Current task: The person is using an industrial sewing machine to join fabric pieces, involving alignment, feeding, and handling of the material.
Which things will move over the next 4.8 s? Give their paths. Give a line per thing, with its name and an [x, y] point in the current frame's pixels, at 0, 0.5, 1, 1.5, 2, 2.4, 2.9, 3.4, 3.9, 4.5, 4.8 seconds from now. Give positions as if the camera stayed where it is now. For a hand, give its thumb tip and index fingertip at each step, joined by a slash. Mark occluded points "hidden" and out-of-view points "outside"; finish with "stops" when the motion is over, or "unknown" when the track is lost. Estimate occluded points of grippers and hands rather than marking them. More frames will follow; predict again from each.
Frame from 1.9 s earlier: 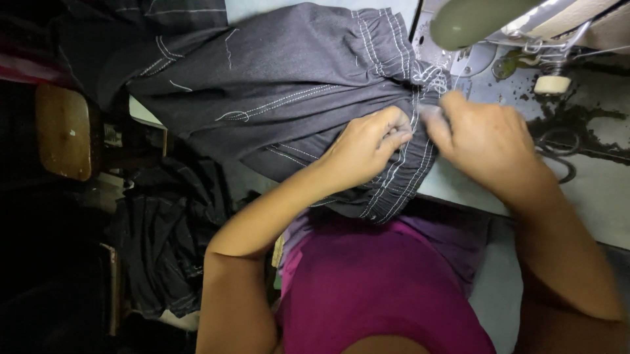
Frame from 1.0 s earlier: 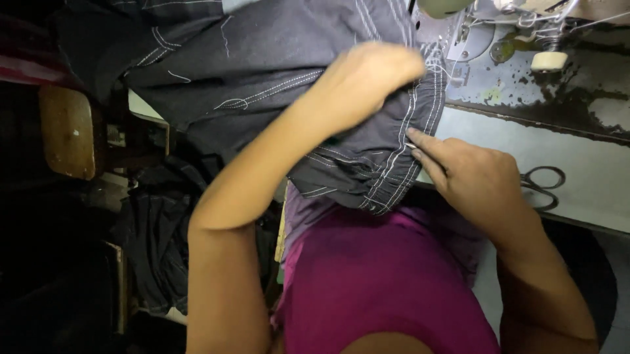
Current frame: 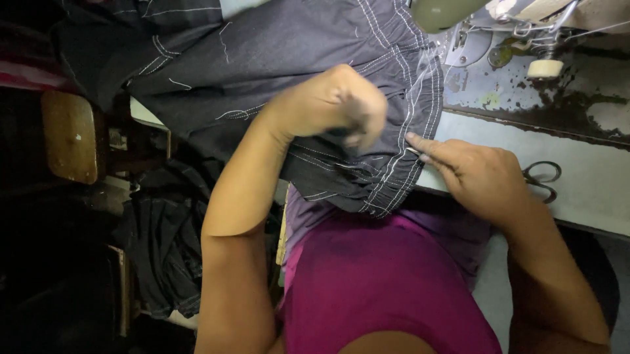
dark denim shorts with white stitching: [281, 84] [279, 90] [276, 92] [274, 97] [274, 106] [276, 105] [277, 92] [283, 85] stops
metal scissors: [487, 169] [486, 163] [504, 128] [515, 144] [513, 160] [498, 132] [487, 202] [488, 196] [485, 181] [496, 172] [495, 171]
left hand: [379, 108]/[377, 138] [416, 95]/[415, 95] [404, 83]/[411, 85] [400, 77]/[415, 85] [374, 85]/[394, 88] [405, 103]/[425, 106] [380, 136]/[398, 121] [417, 134]/[396, 133] [359, 111]/[386, 116] [376, 103]/[396, 104] [411, 125]/[403, 124]
right hand: [428, 162]/[410, 137] [428, 162]/[413, 141] [447, 118]/[444, 124] [442, 121]/[463, 132] [443, 137]/[470, 153] [430, 120]/[464, 122] [421, 200]/[405, 174] [417, 191]/[407, 163] [423, 174]/[442, 168] [431, 148]/[458, 154] [433, 147]/[458, 154]

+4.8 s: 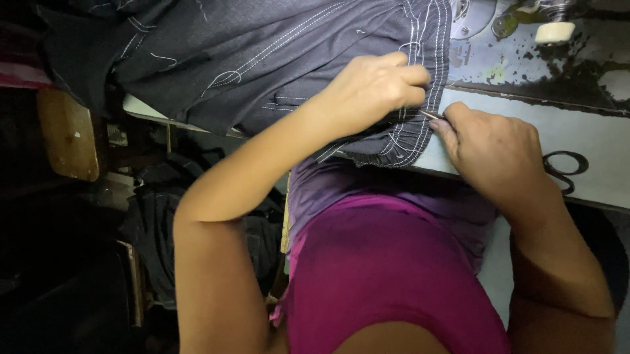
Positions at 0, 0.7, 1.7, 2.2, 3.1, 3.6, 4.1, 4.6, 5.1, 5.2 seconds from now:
dark denim shorts with white stitching: [276, 64] [275, 58] [242, 57] [237, 66] [264, 71] stops
metal scissors: [502, 148] [502, 146] [514, 140] [449, 137] [473, 158] [479, 145] [467, 124] [484, 161] [528, 102] [534, 101]
left hand: [413, 102]/[404, 102] [414, 96]/[404, 99] [365, 101]/[366, 106] [368, 97]/[364, 103] [404, 103]/[408, 104] [369, 79]/[391, 78] [377, 83]/[400, 84] [384, 123]/[382, 128] [377, 169]/[388, 141] [371, 156]/[384, 149]
right hand: [436, 126]/[463, 132] [437, 127]/[465, 133] [451, 127]/[469, 134] [386, 125]/[422, 130] [418, 136]/[453, 151] [415, 125]/[445, 136] [413, 97]/[442, 117] [420, 140]/[453, 149] [480, 103]/[484, 67] [469, 113]/[453, 60]

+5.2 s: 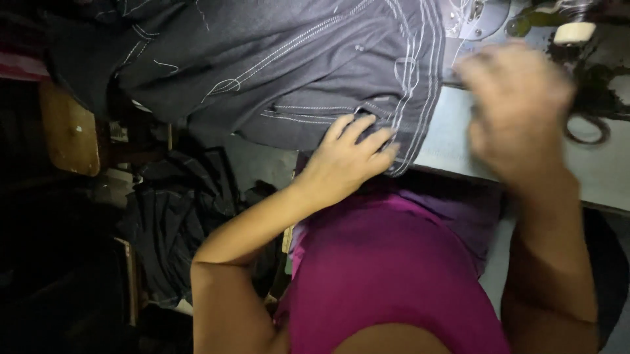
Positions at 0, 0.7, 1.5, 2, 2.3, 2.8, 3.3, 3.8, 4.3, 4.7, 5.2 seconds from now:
dark denim shorts with white stitching: [276, 69] [256, 75] [275, 68] [264, 69] [252, 77] [248, 77] [275, 68] [249, 72] [226, 71] [260, 68] [246, 78]
metal scissors: [546, 103] [536, 102] [536, 102] [540, 99] [494, 113] [489, 101] [494, 174] [457, 101] [524, 97] [535, 115] [535, 131]
left hand: [381, 154]/[394, 148] [342, 37]/[328, 16] [391, 85]/[399, 59] [352, 16]/[356, 30] [343, 20]/[347, 38] [375, 97]/[372, 108] [390, 56]/[397, 60] [372, 36]/[365, 39] [337, 90]/[345, 89] [345, 74]/[353, 31] [320, 34]/[326, 11]
right hand: [480, 114]/[466, 60] [420, 111]/[431, 91] [432, 117]/[432, 97] [508, 95]/[523, 80] [440, 93]/[456, 97] [430, 77]/[445, 83] [431, 169]/[418, 143] [398, 93]/[442, 97] [477, 80]/[486, 86] [468, 88]/[470, 62] [430, 133]/[442, 139]

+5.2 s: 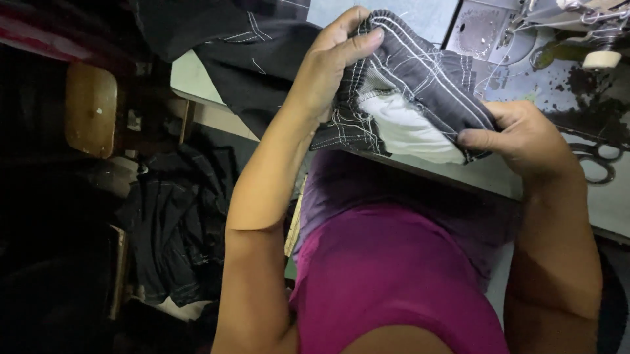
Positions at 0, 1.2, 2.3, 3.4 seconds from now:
dark denim shorts with white stitching: [295, 69] [328, 63] [325, 56] [325, 65]
metal scissors: [556, 145] [559, 144] [551, 139] [500, 168]
left hand: [378, 33]/[379, 18] [430, 97]/[421, 90] [422, 99]/[429, 99] [411, 127]/[427, 118]
right hand: [456, 140]/[467, 147] [497, 124]/[504, 98] [503, 136]/[529, 101] [457, 144]/[469, 155]

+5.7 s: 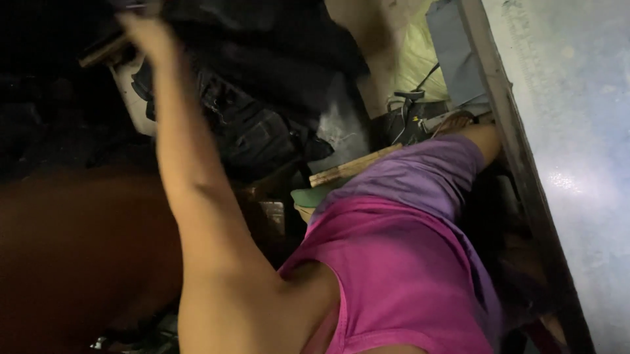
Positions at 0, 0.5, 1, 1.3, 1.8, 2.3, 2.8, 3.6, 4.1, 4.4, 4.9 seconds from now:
dark denim shorts with white stitching: [251, 54] [227, 79] hidden hidden hidden hidden hidden hidden hidden hidden hidden
unsewn blue denim panels: [257, 210] [257, 210] [257, 210] [257, 210] [496, 139] [485, 148] [478, 147] [469, 157] [477, 144] [442, 152] [170, 286]
left hand: [157, 17]/[135, 12] [230, 89]/[215, 78] [221, 105]/[200, 82] [186, 130]/[183, 116] [203, 118]/[206, 109] [204, 124]/[209, 117] [205, 121]/[208, 115] [203, 122]/[207, 119] [226, 131]/[231, 120] [387, 230]/[380, 154] [137, 230]/[116, 197]

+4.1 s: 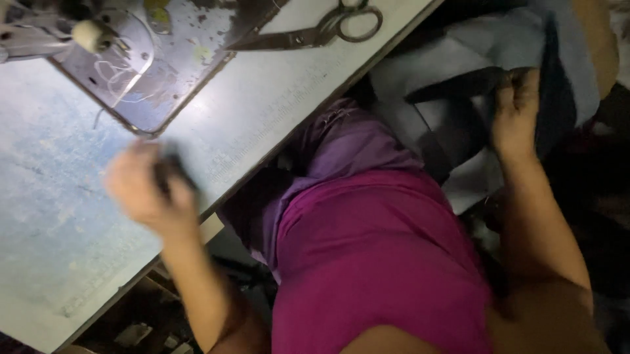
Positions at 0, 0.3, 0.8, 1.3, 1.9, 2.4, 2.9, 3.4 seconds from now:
unsewn blue denim panels: [468, 108] [427, 130] outside [84, 232] [70, 190] [67, 192] [74, 193] [60, 222]
left hand: [169, 160]/[169, 147] [380, 229]/[345, 155] [76, 330]/[39, 300] outside [14, 119]/outside [12, 117]/outside [11, 116]/outside [45, 147]/[8, 124]
right hand: [502, 93]/[515, 79] [401, 210]/[402, 191] [249, 314]/[216, 319] [250, 156]/[241, 138] outside outside outside [216, 178]/[210, 161]

